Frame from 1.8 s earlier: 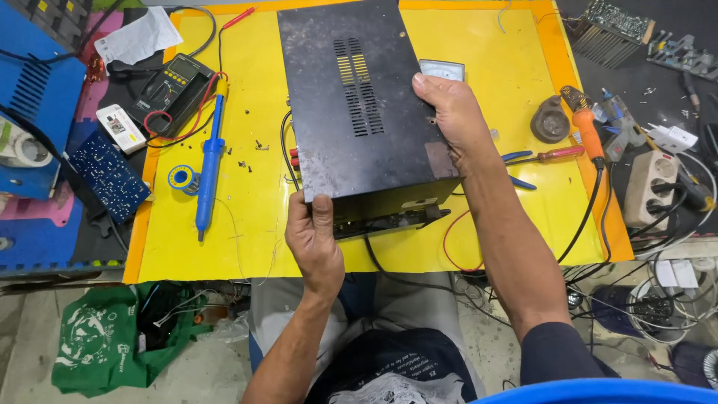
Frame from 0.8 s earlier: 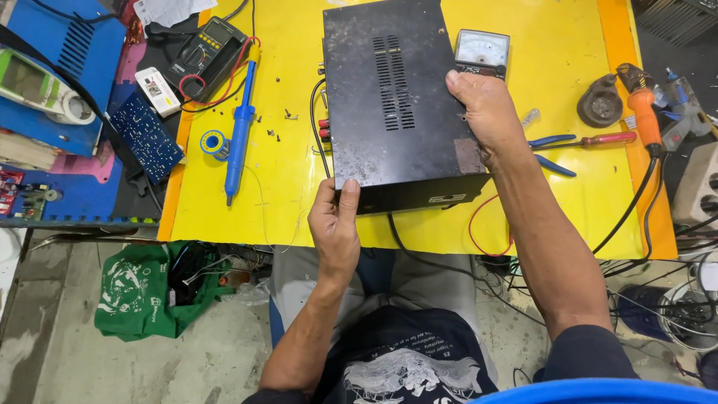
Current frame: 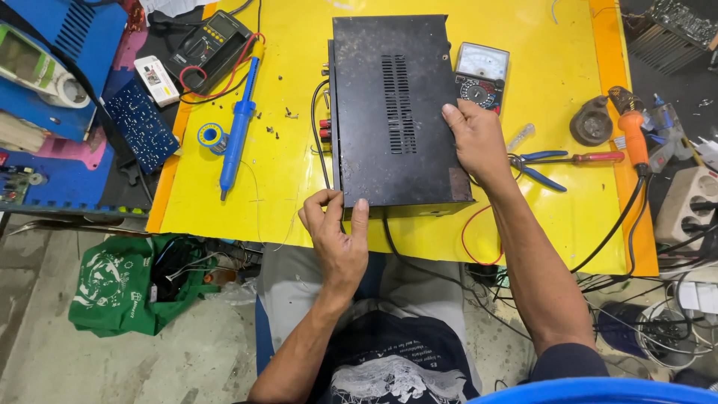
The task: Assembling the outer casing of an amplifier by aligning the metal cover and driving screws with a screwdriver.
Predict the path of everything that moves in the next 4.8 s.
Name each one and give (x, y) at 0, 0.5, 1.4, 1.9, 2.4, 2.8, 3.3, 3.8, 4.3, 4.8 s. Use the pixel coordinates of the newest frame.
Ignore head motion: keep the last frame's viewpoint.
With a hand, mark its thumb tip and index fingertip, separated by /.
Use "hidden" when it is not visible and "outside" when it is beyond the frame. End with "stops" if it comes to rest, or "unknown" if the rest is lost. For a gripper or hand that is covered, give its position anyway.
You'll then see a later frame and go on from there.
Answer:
black vented metal amplifier cover: (397, 112) (399, 113) (400, 111) (400, 112) (406, 115) (408, 114) (413, 104) (408, 93) (398, 91) (397, 103)
left hand: (363, 203)/(354, 195) (370, 206)/(357, 199) (362, 205)/(353, 205) (361, 221)/(350, 195) (384, 224)/(374, 205) (387, 207)/(378, 212) (390, 198)/(387, 204) (372, 197)/(371, 203) (362, 193)/(362, 200) (361, 195)/(365, 203)
right hand: (449, 106)/(442, 112) (446, 106)/(452, 104) (461, 132)/(459, 125) (474, 190)/(468, 168) (486, 179)/(484, 160) (492, 156)/(482, 161) (487, 148)/(476, 158) (494, 130)/(486, 148) (487, 125)/(479, 142) (483, 146)/(478, 146)

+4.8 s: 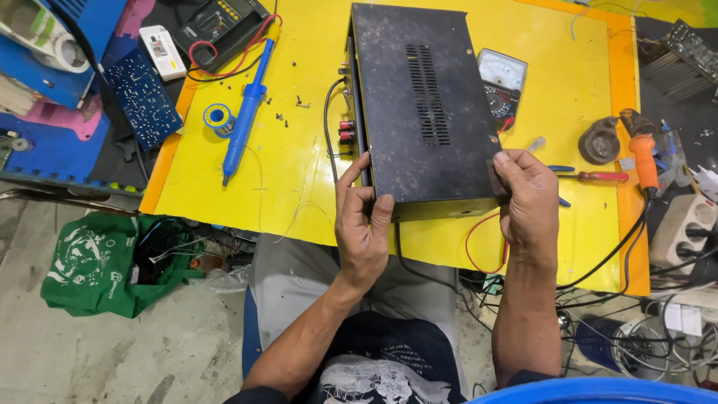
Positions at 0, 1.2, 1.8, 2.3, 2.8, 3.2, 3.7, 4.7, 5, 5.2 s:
black vented metal amplifier cover: (425, 103) (411, 123) (414, 124) (413, 123) (417, 120) (416, 121) (417, 121) (407, 125) stops
left hand: (384, 196)/(386, 204) (388, 218)/(369, 207) (383, 219)/(361, 195) (382, 219)/(367, 198) (387, 196)/(359, 156) (390, 194)/(358, 156) (366, 171)/(341, 133) (357, 55)/(332, 35) (361, 40)/(344, 28) (367, 41)/(351, 30)
right hand: (503, 156)/(498, 156) (488, 173)/(483, 171) (486, 179)/(483, 176) (488, 191)/(484, 184) (479, 204)/(497, 180) (472, 205)/(492, 179) (488, 200)/(500, 178) (511, 114)/(492, 108) (469, 56)/(454, 48) (466, 57)/(455, 49)

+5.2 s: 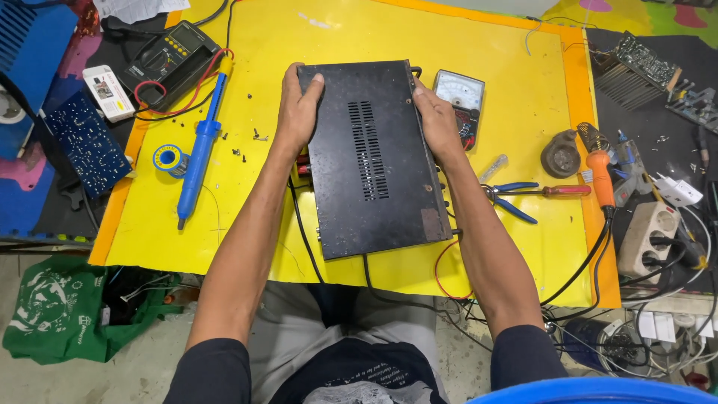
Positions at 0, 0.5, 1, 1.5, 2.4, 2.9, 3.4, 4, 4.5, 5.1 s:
left hand: (317, 76)/(303, 64) (304, 76)/(290, 65) (332, 186)/(312, 148) (333, 192)/(319, 157) (356, 251)/(304, 200) (369, 253)/(309, 210) (324, 251)/(296, 211) (242, 136)/(244, 131) (253, 141)/(249, 135) (257, 123)/(255, 124)
right hand: (417, 88)/(409, 78) (432, 90)/(423, 78) (443, 163)/(428, 136) (473, 163)/(447, 154) (419, 247)/(456, 203) (420, 245)/(444, 217) (417, 246)/(447, 211) (413, 243)/(448, 210) (418, 246)/(450, 211) (432, 234)/(457, 205)

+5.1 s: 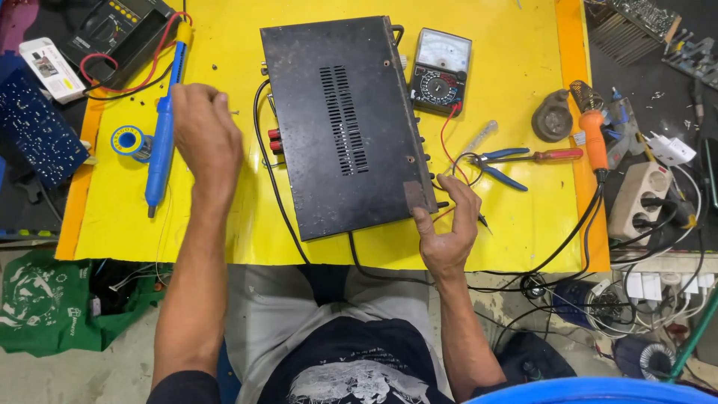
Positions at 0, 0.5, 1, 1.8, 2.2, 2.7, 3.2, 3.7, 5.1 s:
small dark screw: hidden hidden hidden (315, 154) (342, 182) (307, 134) (331, 135) hidden (408, 147)
left hand: (219, 97)/(217, 99) (400, 130)/(392, 131) (417, 147)/(418, 145) (308, 156)/(320, 148) (338, 180)/(346, 183) (298, 128)/(309, 133) (328, 138)/(331, 145) (381, 153)/(378, 151) (419, 135)/(408, 141)
right hand: (416, 210)/(442, 177) (390, 191)/(426, 172) (393, 194)/(425, 172) (407, 219)/(435, 175) (402, 221)/(434, 174) (404, 222)/(437, 173) (402, 221)/(433, 173) (406, 221)/(435, 174) (410, 144)/(412, 139)

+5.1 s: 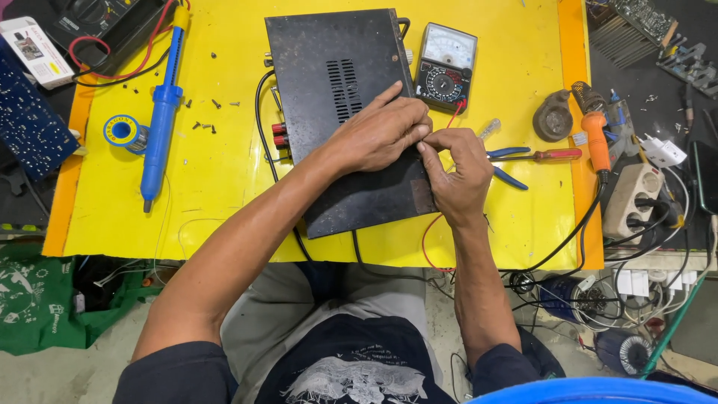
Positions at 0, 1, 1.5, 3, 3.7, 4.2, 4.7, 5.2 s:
small dark screw: (418, 143) (425, 152) (417, 157) (416, 154) (437, 207) (435, 208) (434, 207) (428, 170)
left hand: (430, 131)/(417, 137) (416, 135)/(430, 127) (417, 135)/(428, 128) (414, 130)/(426, 127) (414, 134)/(430, 127) (413, 133)/(431, 133) (417, 140)/(439, 133) (412, 136)/(443, 119)
right hand: (421, 140)/(424, 135) (431, 152)/(427, 142) (421, 154)/(417, 148) (419, 152)/(429, 148) (442, 208)/(440, 203) (440, 209)/(440, 205) (439, 209)/(438, 203) (431, 170)/(433, 163)

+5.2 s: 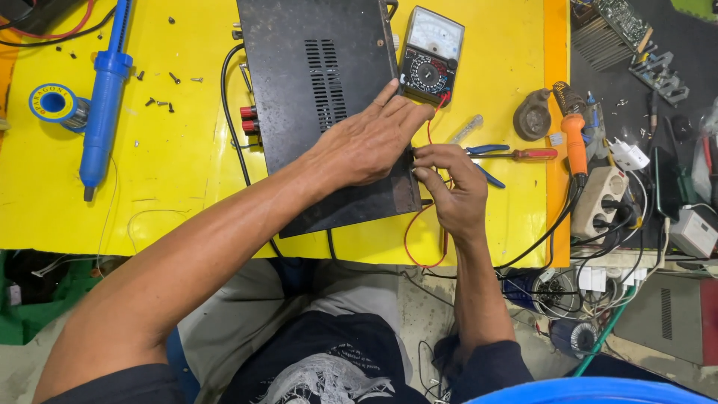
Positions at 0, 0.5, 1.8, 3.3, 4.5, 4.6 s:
red-handled screwdriver: (517, 155) (517, 155) (517, 155) (521, 140) (496, 119) (504, 105)
blue-handled cutting pliers: (482, 160) (482, 160) (482, 160) (472, 148) (433, 157) (431, 156)
left hand: (396, 131)/(430, 114) (394, 134)/(434, 104) (392, 140)/(426, 116) (403, 155)/(401, 152) stops
right hand: (416, 169)/(418, 161) (406, 150)/(407, 148) (403, 150)/(408, 147) (508, 136)/(514, 140) (476, 124)/(495, 135) (488, 118)/(509, 120)

